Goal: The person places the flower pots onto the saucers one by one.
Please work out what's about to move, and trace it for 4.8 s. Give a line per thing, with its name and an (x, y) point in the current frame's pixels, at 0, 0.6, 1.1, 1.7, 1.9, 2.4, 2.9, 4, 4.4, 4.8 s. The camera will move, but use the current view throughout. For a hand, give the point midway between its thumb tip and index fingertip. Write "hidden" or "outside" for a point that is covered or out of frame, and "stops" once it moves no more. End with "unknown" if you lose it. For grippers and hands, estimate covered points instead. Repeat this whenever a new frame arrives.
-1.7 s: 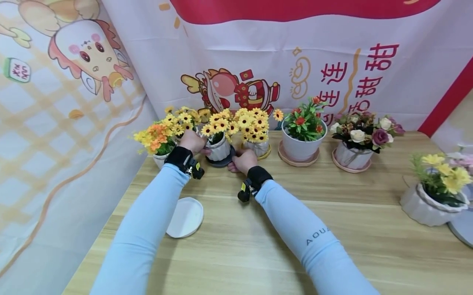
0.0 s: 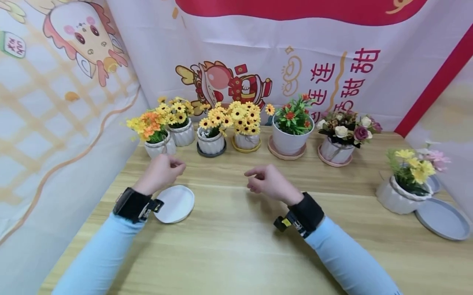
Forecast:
white saucer: (174, 204) (175, 204) (193, 189) (237, 172) (238, 177) (231, 178) stops
left hand: (181, 166) (159, 198) (173, 187) (217, 169) (219, 170) (213, 172) (214, 174) (180, 137) (107, 116) (129, 136)
right hand: (244, 177) (251, 179) (254, 177) (266, 166) (267, 166) (249, 167) (243, 174) stops

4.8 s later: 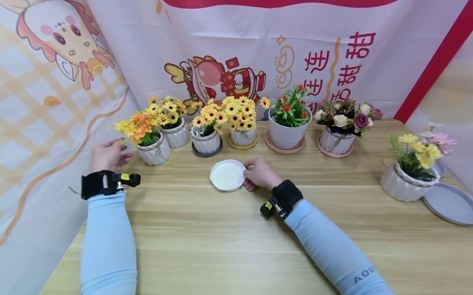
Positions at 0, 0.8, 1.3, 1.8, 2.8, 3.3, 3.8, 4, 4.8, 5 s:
white saucer: (228, 175) (228, 175) (228, 175) (228, 176) (228, 176) (228, 176) (229, 176) (233, 179) (228, 187) (228, 187)
white pot with orange and yellow flowers: (149, 139) (152, 137) (150, 138) (149, 139) (136, 139) (148, 135) (194, 144) (209, 147) (224, 157) (225, 157)
left hand: (118, 140) (140, 144) (137, 144) (137, 142) (129, 142) (143, 139) unknown

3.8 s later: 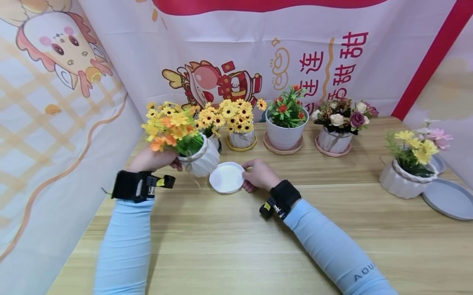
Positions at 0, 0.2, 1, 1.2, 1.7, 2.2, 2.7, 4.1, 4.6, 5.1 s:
white saucer: (228, 178) (232, 180) (227, 188) (227, 188) (227, 190) (227, 190) (228, 190) (223, 193) stops
white pot with orange and yellow flowers: (188, 146) (205, 149) (221, 160) stops

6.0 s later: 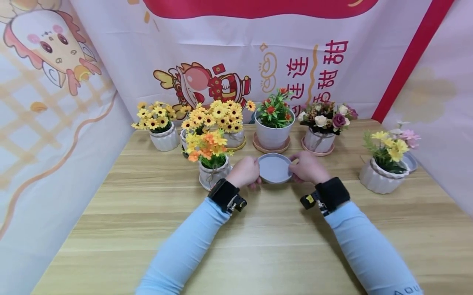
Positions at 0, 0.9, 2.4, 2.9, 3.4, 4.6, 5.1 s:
gray saucer: (274, 168) (264, 169) (264, 170) (265, 172) (264, 173) (265, 183) (265, 184)
white pot with yellow and pink flowers: (387, 163) (387, 163) hidden hidden (332, 141) (266, 156) (265, 158)
left hand: (256, 165) (246, 175) stops
right hand: (287, 165) (272, 167) unknown

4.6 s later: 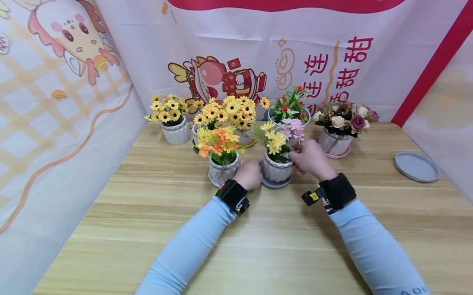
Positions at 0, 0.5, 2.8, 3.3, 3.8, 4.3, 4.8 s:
gray saucer: (416, 166) (416, 166) hidden hidden (417, 170) (368, 173) (339, 184)
left hand: (255, 176) (254, 175) (253, 173) (290, 198) (325, 190) (317, 176) (312, 190)

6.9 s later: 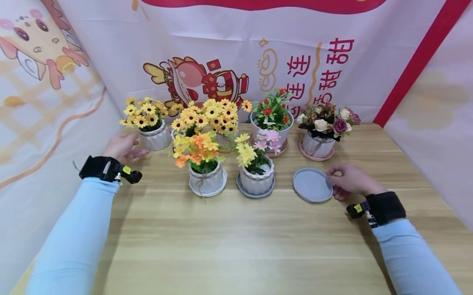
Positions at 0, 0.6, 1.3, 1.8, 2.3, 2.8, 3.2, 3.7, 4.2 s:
gray saucer: (313, 185) (313, 186) (313, 187) (313, 186) (313, 185) (313, 185) (324, 201) (312, 196) hidden
white pot with yellow daisies: (151, 125) hidden hidden (135, 145) (147, 183) (218, 210) (314, 189) (323, 165) hidden

